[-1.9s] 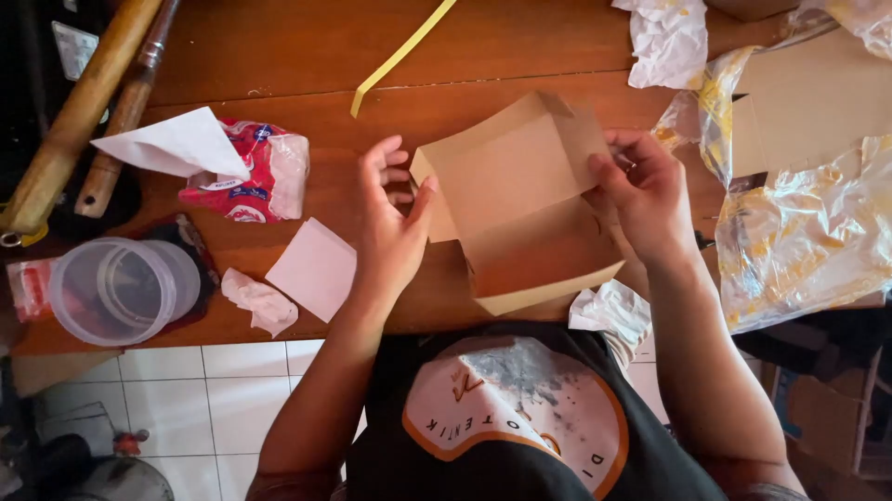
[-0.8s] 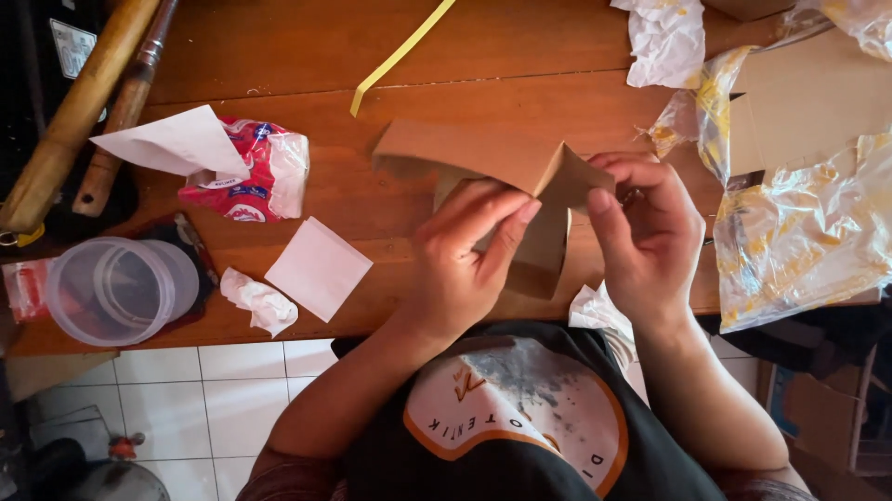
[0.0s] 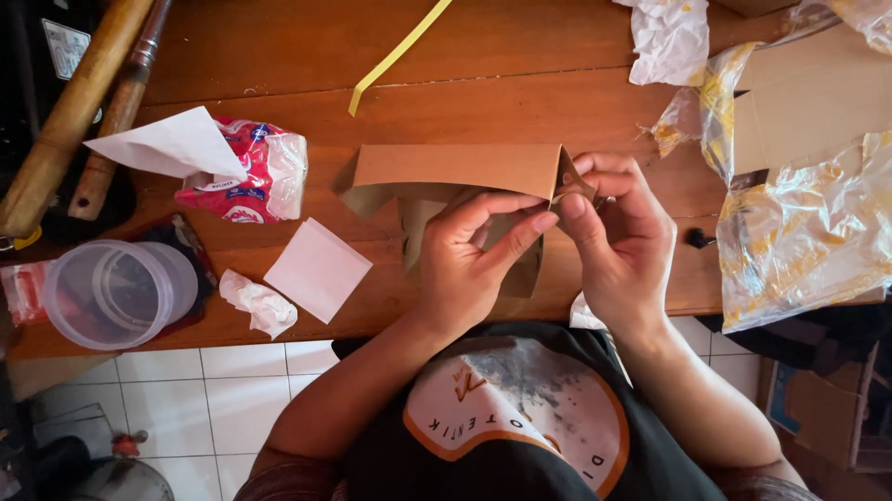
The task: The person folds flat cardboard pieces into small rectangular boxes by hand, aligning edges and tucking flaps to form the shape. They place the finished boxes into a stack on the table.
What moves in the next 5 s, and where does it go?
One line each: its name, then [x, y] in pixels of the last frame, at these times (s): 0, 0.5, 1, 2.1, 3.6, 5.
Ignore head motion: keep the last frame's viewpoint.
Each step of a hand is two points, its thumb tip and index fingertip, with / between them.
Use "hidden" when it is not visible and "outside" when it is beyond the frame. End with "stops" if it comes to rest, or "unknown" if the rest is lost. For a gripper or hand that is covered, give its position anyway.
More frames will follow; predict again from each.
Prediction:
folded brown cardboard box: [481, 202] [482, 197] [472, 191] [455, 212] [546, 207] [551, 175]
left hand: [550, 218]/[542, 199] [546, 225]/[533, 207] [554, 231]/[536, 216] [541, 227]/[537, 198] [467, 202]/[475, 178] [520, 222]/[518, 212]
right hand: [571, 194]/[565, 194] [554, 222]/[565, 204] [566, 214]/[573, 210] [553, 225]/[555, 222] [631, 149]/[661, 161] [531, 216]/[543, 204]

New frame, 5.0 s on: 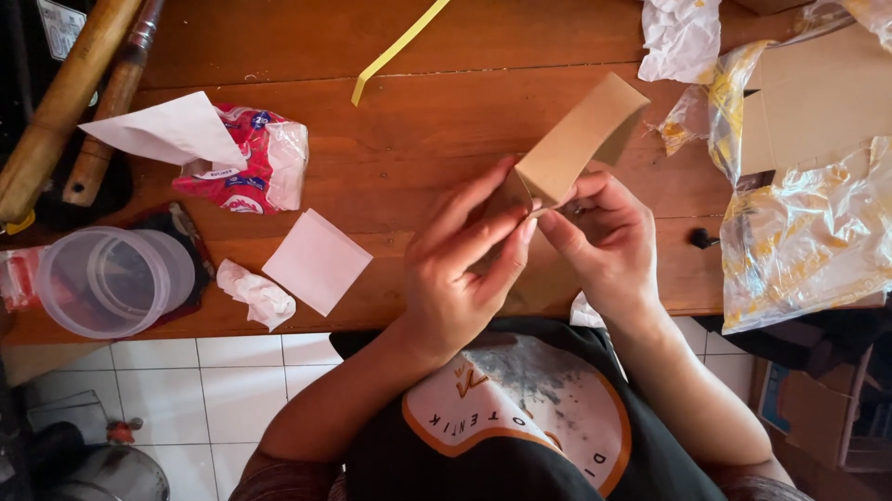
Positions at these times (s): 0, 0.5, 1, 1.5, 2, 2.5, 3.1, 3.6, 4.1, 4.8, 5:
folded brown cardboard box: [560, 174] [565, 171] [569, 179] [568, 174] [552, 216] [542, 220] [535, 202] [534, 189] [531, 183] stops
left hand: [528, 221]/[526, 212] [524, 218]/[520, 206] [522, 220]/[515, 208] [551, 234]/[498, 146] [513, 191]/[508, 146] [469, 176]/[462, 114] [472, 162]/[454, 103] [440, 153]/[448, 101] [473, 161]/[480, 108] [472, 155]/[485, 108] [481, 138]/[489, 86]
right hand: [537, 215]/[550, 203] [533, 218]/[551, 209] [522, 235]/[547, 217] [531, 215]/[545, 213] [516, 189]/[520, 191] [489, 204]/[483, 170] [595, 152]/[608, 111] [603, 133]/[594, 104] [566, 148]/[556, 111] [563, 145]/[557, 104] [560, 125]/[545, 84]

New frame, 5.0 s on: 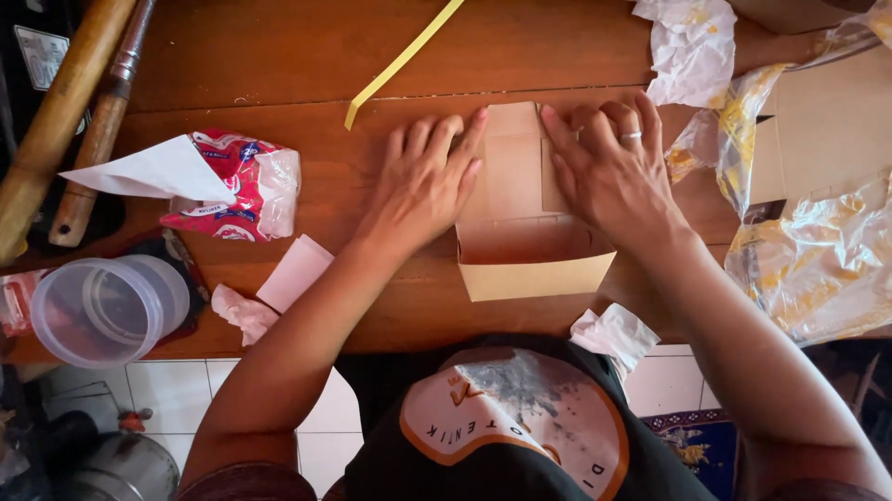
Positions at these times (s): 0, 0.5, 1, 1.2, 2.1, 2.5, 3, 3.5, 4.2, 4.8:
folded brown cardboard box: [527, 209] [525, 209] [521, 263] [549, 244] [543, 121] [547, 68] outside outside outside outside
left hand: [477, 163]/[485, 110] [480, 164]/[471, 113] [500, 240]/[485, 214] [484, 281]/[484, 232] [467, 120]/[454, 97] [478, 145]/[467, 100] outside outside outside [561, 147]/[577, 105]
right hand: [559, 151]/[544, 110] [552, 149]/[566, 85] [581, 231]/[583, 218] [607, 250]/[604, 234] [608, 126]/[653, 69] [600, 150]/[635, 91] outside outside outside [553, 179]/[580, 97]

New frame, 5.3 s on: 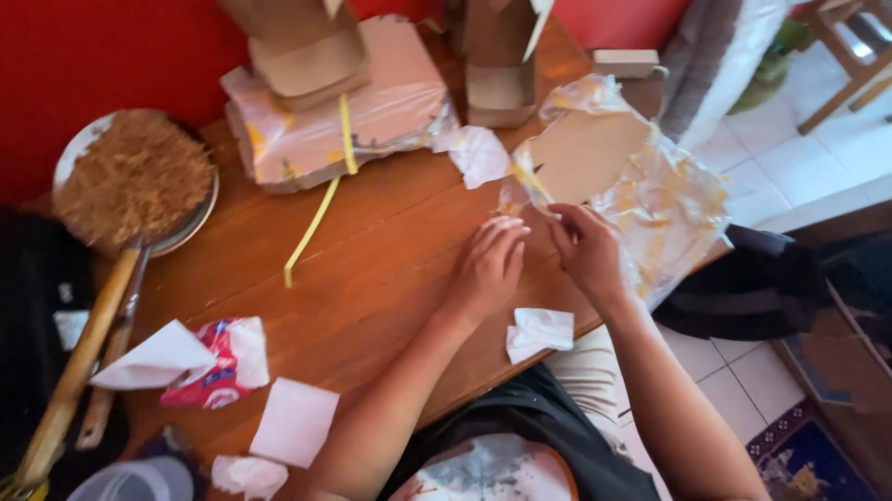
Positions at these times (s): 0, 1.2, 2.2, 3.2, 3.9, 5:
flat die-cut cardboard sheet: [591, 156] [596, 144] [597, 102] [421, 273] [400, 283] [389, 274]
crumpled white tissue: [539, 334] [539, 334] [539, 334] [539, 334] [535, 334] [488, 211]
left hand: [520, 245]/[530, 233] [523, 179]/[524, 145] [544, 127]/[540, 149] [339, 309]/[314, 288] [322, 324]/[317, 312] [348, 327]/[332, 298]
right hand: [547, 223]/[548, 210] [576, 179]/[581, 185] [544, 196]/[554, 170] [494, 207]/[483, 209] [529, 336]/[528, 333] [484, 194]/[489, 186]

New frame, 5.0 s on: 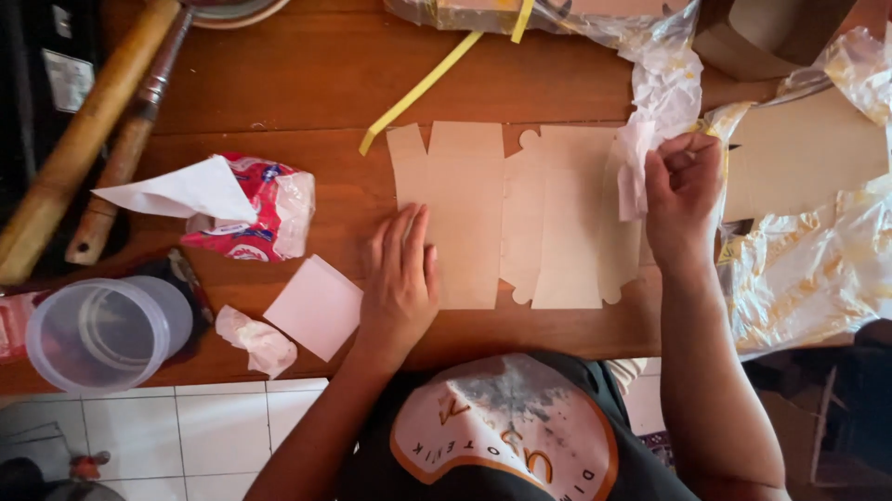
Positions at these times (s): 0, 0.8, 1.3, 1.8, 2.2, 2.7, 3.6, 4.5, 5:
flat die-cut cardboard sheet: [513, 214] [517, 215] [519, 215] [514, 213] [515, 215] [531, 207] [535, 209] [533, 231] [536, 237]
crumpled white tissue: [636, 170] [569, 202] [440, 211] [420, 188] [414, 147] [450, 196] [472, 281] [564, 142] [656, 172]
left hand: [429, 248]/[427, 206] [433, 247]/[427, 208] [428, 247]/[415, 206] [426, 248]/[408, 204] [425, 249]/[402, 201] [402, 264]/[421, 212] [450, 251]/[433, 222] [452, 270]/[426, 237] [484, 292]/[424, 243]
right hand: [659, 154]/[675, 150] [580, 208]/[591, 194] [440, 241]/[436, 239] [435, 214]/[427, 210] [427, 169]/[421, 166] [446, 222]/[445, 215] [491, 283]/[482, 278] [575, 168]/[578, 162] [661, 193]/[666, 196]

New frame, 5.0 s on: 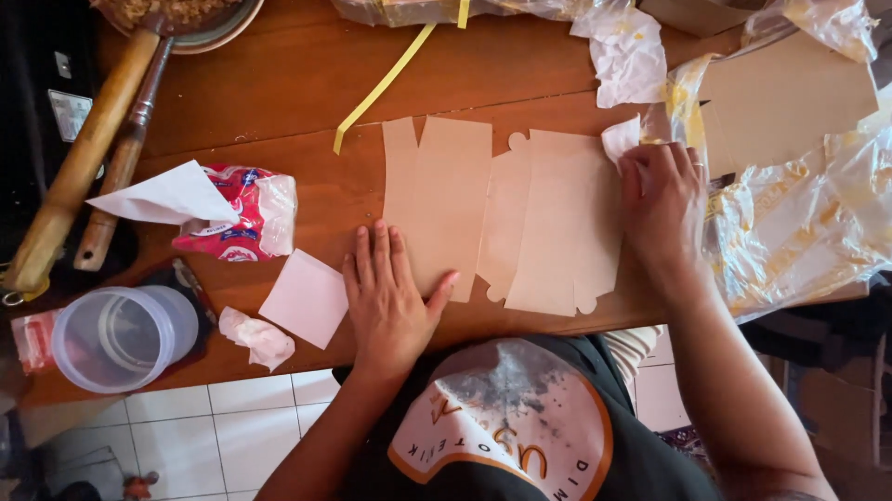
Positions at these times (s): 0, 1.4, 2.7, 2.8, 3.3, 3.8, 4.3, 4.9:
flat die-cut cardboard sheet: [502, 216] [466, 226] [469, 218] [465, 222] [455, 223] [455, 227] [462, 218] [460, 214]
crumpled white tissue: [622, 141] [642, 195] stops
left hand: [457, 274]/[395, 232] [436, 285]/[402, 251] [499, 304]/[498, 267] [502, 299]/[498, 270] [491, 310]/[486, 268] [489, 329]/[483, 275] [490, 292]/[487, 270] [498, 263]/[505, 227]
right hand: [625, 159]/[631, 162] [566, 278]/[572, 237] [532, 301]/[530, 269] [531, 301]/[525, 266] [525, 308]/[528, 265] [528, 307]/[524, 264] [547, 299]/[541, 271] [538, 255]/[549, 209]

